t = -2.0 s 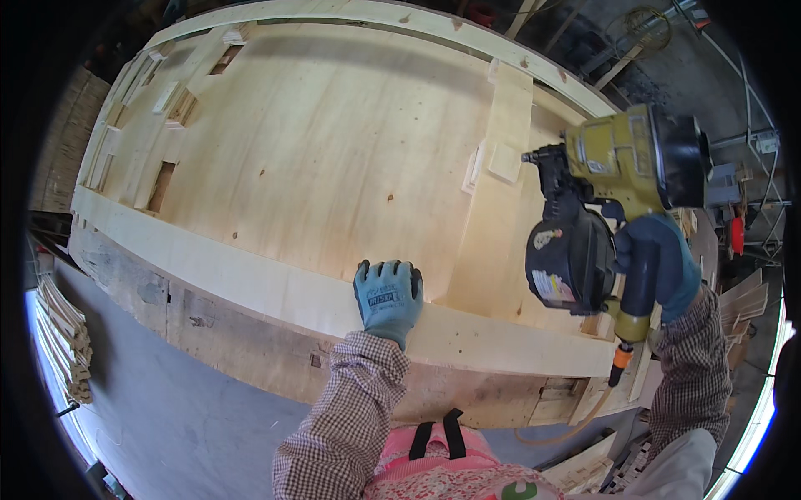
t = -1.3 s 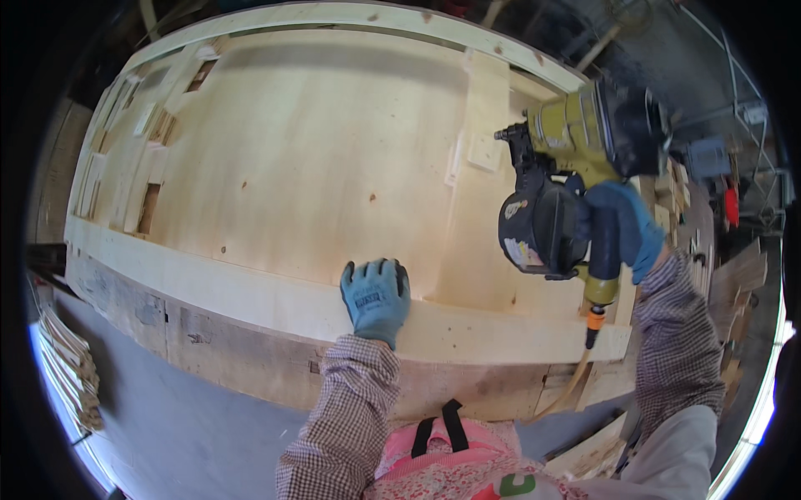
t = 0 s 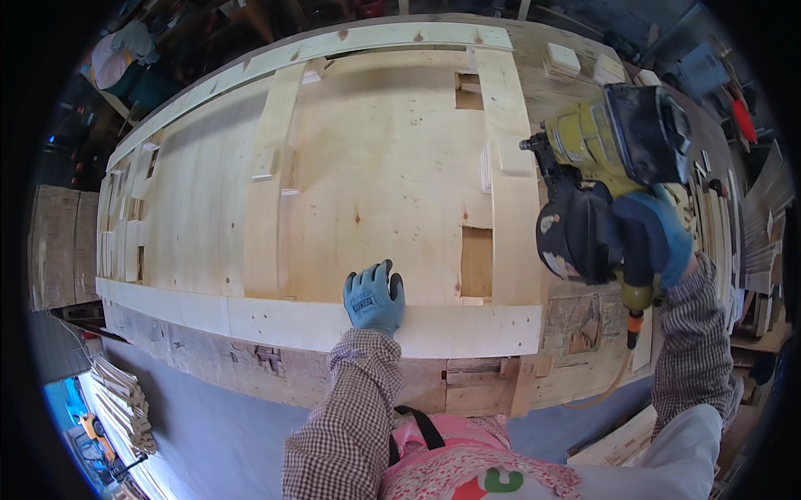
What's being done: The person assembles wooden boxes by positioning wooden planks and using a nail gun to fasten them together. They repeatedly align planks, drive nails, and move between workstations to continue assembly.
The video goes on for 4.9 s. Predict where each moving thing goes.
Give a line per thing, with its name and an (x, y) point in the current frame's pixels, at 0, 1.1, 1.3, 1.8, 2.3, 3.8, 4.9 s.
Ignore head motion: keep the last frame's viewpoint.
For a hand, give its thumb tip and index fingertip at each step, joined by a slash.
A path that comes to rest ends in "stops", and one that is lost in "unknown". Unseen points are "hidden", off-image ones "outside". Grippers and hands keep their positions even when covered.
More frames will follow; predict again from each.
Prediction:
large plywood pallet with square cutouts: (294, 187) (294, 187) (294, 187) (294, 187) (279, 179) (253, 227) (275, 190)
yellow and black coil nail gun: (607, 181) (621, 290) (604, 304) (592, 308) stops
left hand: (396, 277)/(386, 266) (397, 271)/(389, 261) (403, 272)/(394, 260) (397, 273)/(388, 262) (420, 277)/(401, 285) (406, 495)/(405, 490) (409, 486)/(415, 469)
right hand: (617, 231)/(617, 205) (620, 305)/(630, 282) (599, 326)/(611, 294) (588, 328)/(602, 302) (516, 280)/(529, 272) (456, 388)/(458, 375) (528, 188)/(528, 180)

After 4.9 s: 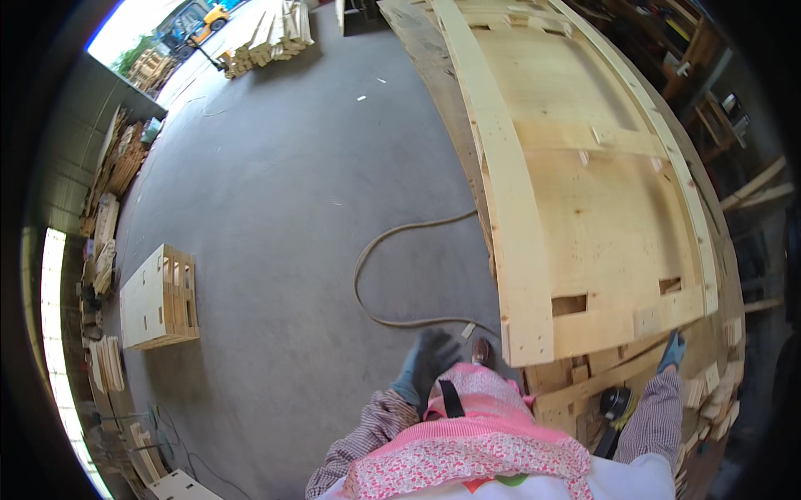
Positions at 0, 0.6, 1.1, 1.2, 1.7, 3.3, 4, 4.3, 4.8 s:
large plywood pallet with square cutouts: (576, 150) (554, 135) (521, 122) (504, 129) (385, 144) (188, 257) (156, 299) (149, 308) (138, 326)
left hand: (423, 334)/(444, 334) (508, 341)/(530, 344) (495, 334)/(521, 330) (486, 324)/(505, 320) (326, 324)/(334, 311) (181, 454)/(183, 453) (176, 465)/(177, 465) (123, 400)/(124, 399) (129, 416)/(129, 417)
right hand: (675, 332)/(675, 332) (654, 289)/(653, 284) (624, 279)/(628, 271) (613, 276)/(617, 269) (458, 236)/(476, 218) (184, 340)/(197, 344) (156, 357)/(165, 363) (148, 358)/(157, 365) (138, 357)/(145, 365)

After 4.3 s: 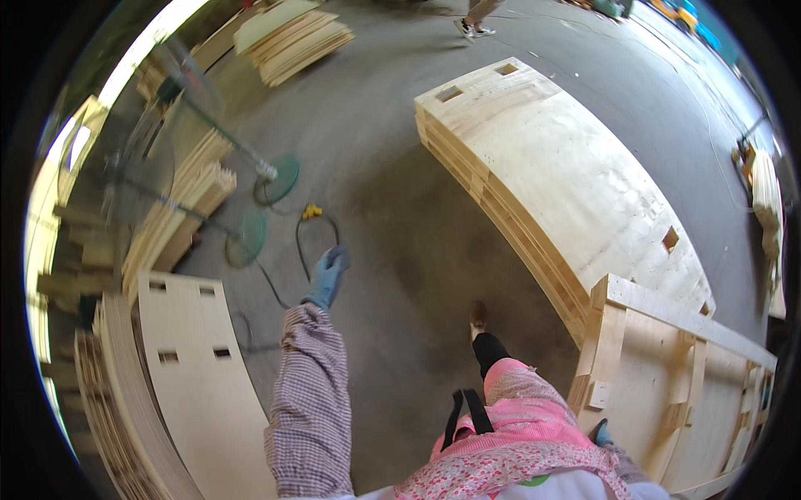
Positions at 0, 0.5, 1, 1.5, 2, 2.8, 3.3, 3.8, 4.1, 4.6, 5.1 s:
large plywood pallet with square cutouts: (676, 381) (641, 346) (602, 280) (571, 237) (542, 193) (577, 61) (562, 27) (551, 48) (538, 55) (525, 54) (506, 69)
left hand: (341, 256)/(343, 249) (267, 228)/(265, 231) (382, 50)/(386, 55) (390, 32)/(391, 36) (432, 34)/(434, 41) outside outside (509, 13)/(512, 22) (517, 22)/(515, 33) (516, 15)/(510, 26) (486, 32)/(493, 40)
right hand: (604, 409)/(592, 427) (557, 320)/(544, 347) (495, 203)/(486, 231) (432, 131)/(420, 157) (403, 72)/(385, 87) (462, 7)/(465, 13) (427, 2)/(428, 8) (452, 51)/(453, 55) (445, 49)/(446, 56) (444, 46)/(439, 55) (390, 81)/(389, 88)

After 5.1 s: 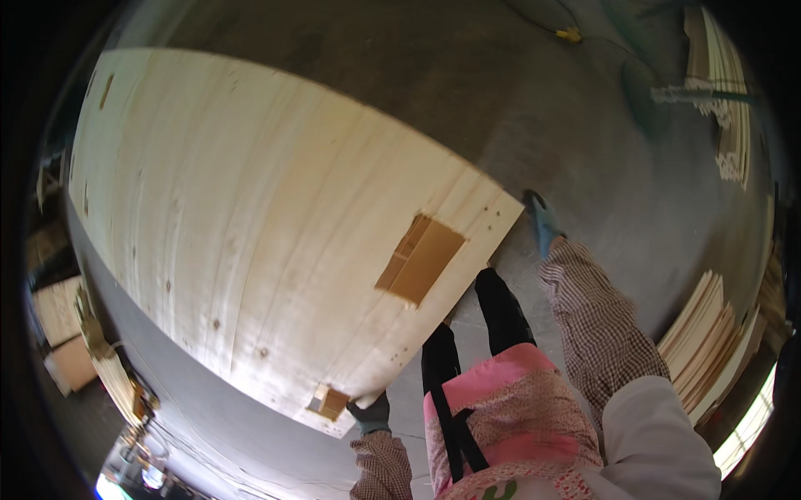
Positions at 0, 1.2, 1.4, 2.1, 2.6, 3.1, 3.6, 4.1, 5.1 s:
large plywood pallet with square cutouts: (269, 219) (235, 212) (181, 202) stops
left hand: (381, 384)/(367, 371) (368, 402)/(379, 402) (373, 399)/(380, 393) (388, 378)/(396, 373) (476, 270)/(480, 271) (408, 39)/(419, 41) (326, 69)/(328, 77) (198, 29)/(207, 29) (91, 90)/(96, 92)
right hand: (529, 197)/(525, 192) (522, 202)/(508, 206) (548, 256)/(538, 262) (634, 304)/(624, 310) (675, 156)/(664, 157) (666, 69)/(663, 80) outside outside unknown

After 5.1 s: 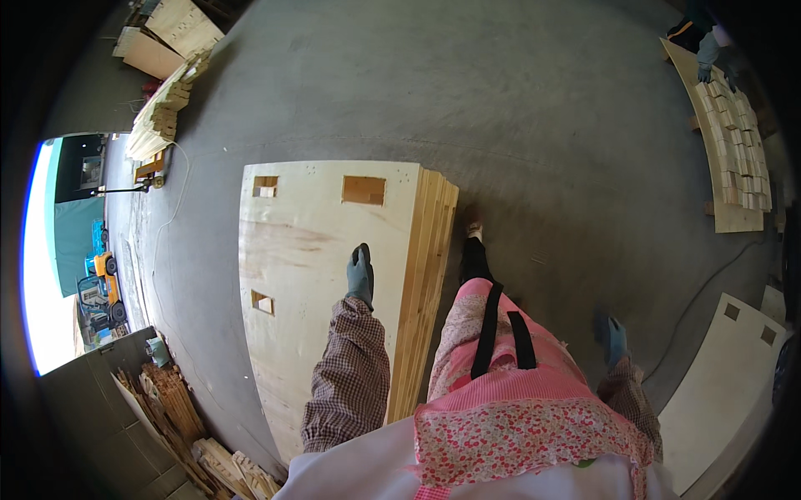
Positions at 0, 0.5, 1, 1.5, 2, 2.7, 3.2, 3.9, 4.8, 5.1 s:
large plywood pallet with square cutouts: (319, 306) (314, 312) (306, 296) (317, 276) (314, 249) (311, 176) (311, 176) hidden hidden hidden
left hand: (363, 248)/(366, 245) (388, 182)/(389, 204) (392, 191)/(384, 207) (400, 186)/(391, 201) (412, 190)/(397, 209) (432, 189)/(439, 195) (430, 187)/(438, 191) (565, 124)/(555, 133) (705, 111)/(694, 115) (705, 97)/(693, 100)
right hand: (606, 317)/(599, 316) (597, 280)/(589, 286) (598, 275)/(589, 282) (592, 265)/(584, 274) (583, 232)/(575, 240) (597, 245)/(589, 249) (607, 313)/(600, 314) (663, 285)/(657, 282) (726, 264)/(721, 263) (752, 226)/(746, 226)

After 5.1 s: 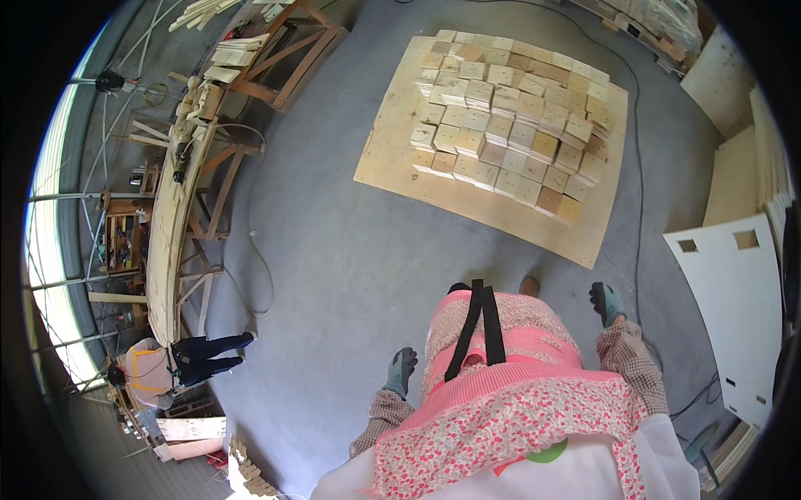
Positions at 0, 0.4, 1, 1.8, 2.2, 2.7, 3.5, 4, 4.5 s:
bunch of square plywood blocks: (448, 144) (448, 144) (448, 144) (445, 153) (441, 175) (442, 184) (430, 180) (417, 179) (420, 180)
left hand: (406, 349)/(410, 348) (371, 269)/(372, 275) (392, 142)/(387, 148) (420, 141)/(420, 145) (402, 152)/(410, 167) (412, 152)/(418, 163) (395, 149)/(409, 159) (389, 150)/(403, 158) (391, 156)/(406, 163)
right hand: (596, 285)/(592, 287) (575, 246)/(574, 251) (487, 162)/(503, 172) (469, 146)/(479, 150) (467, 170)/(480, 175) (481, 184)/(477, 184) (485, 177)/(471, 180) (460, 173)/(454, 182) (460, 159)/(454, 170)

